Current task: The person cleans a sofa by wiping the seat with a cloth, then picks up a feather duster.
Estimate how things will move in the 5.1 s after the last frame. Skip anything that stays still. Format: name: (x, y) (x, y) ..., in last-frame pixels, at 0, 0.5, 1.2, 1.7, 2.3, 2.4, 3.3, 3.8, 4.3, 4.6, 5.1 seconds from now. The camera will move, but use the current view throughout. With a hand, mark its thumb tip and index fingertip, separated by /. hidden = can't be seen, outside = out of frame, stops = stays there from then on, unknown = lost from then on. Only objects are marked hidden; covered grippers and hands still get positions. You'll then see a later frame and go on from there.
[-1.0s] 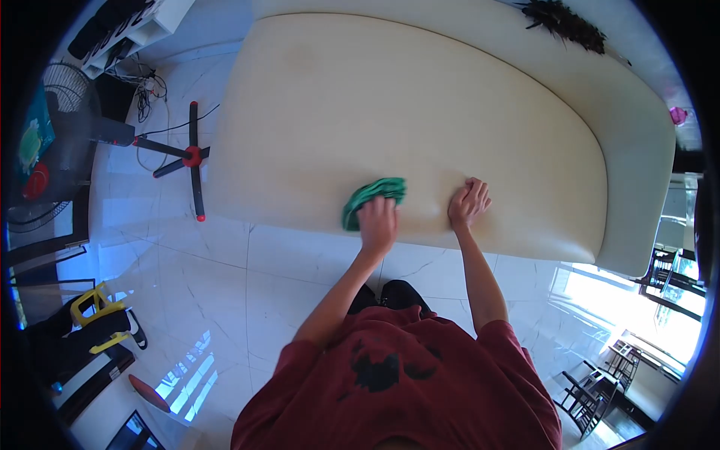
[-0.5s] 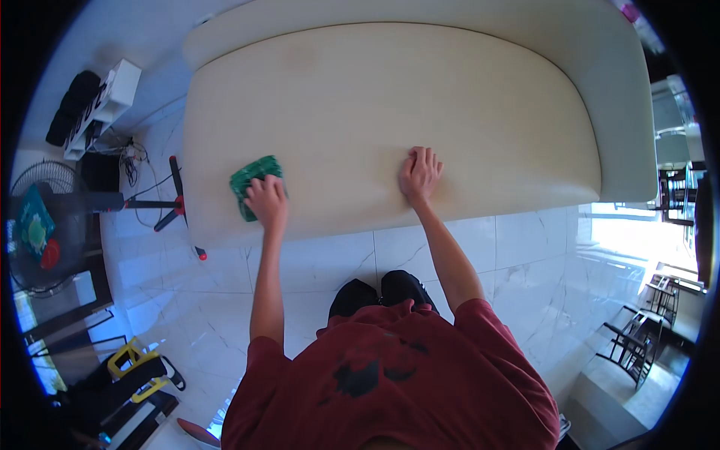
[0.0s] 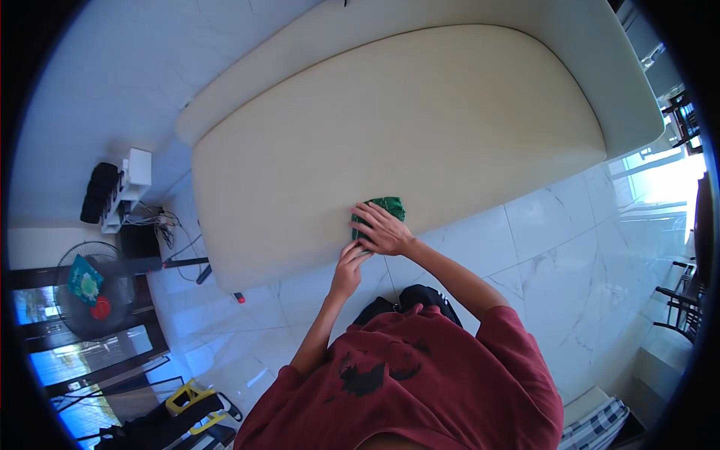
green striped cloth: (380, 215) (400, 185) (371, 186) (396, 175) (463, 179) (480, 175) (359, 216) (435, 189) (352, 66) (336, 67) (266, 180)
left hand: (357, 260)/(367, 255) (271, 257)/(276, 252) (279, 217)/(273, 208) (245, 240)/(243, 237) (245, 240)/(243, 236) (245, 239)/(242, 235) (246, 229)/(245, 227) (247, 230)/(246, 228) (252, 231)/(250, 230) (257, 231)/(255, 231) (257, 228)/(255, 227)
right hand: (361, 238)/(354, 222) (393, 182)/(396, 172) (361, 210)/(352, 185) (382, 196)/(372, 178) (446, 182)/(451, 163) (459, 171)/(468, 154) (346, 237)/(333, 222) (423, 202)/(419, 182) (330, 74)/(332, 64) (322, 72)/(322, 62) (267, 194)/(254, 188)

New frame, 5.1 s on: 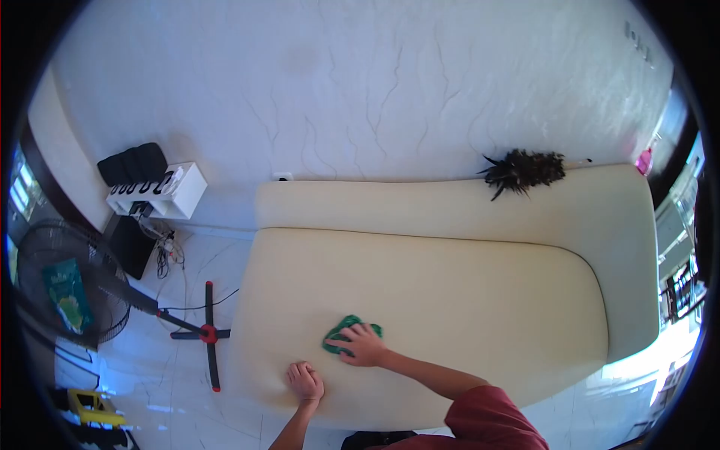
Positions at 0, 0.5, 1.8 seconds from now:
green striped cloth: (350, 334) (375, 380) (553, 328)
dark feather duster: (525, 171) (525, 171) (553, 197)
left hand: (310, 370)/(309, 367) (311, 372)/(308, 367) (548, 203)/(542, 204)
right hand: (345, 348)/(332, 334) (362, 394)/(354, 375) (551, 325)/(555, 311)

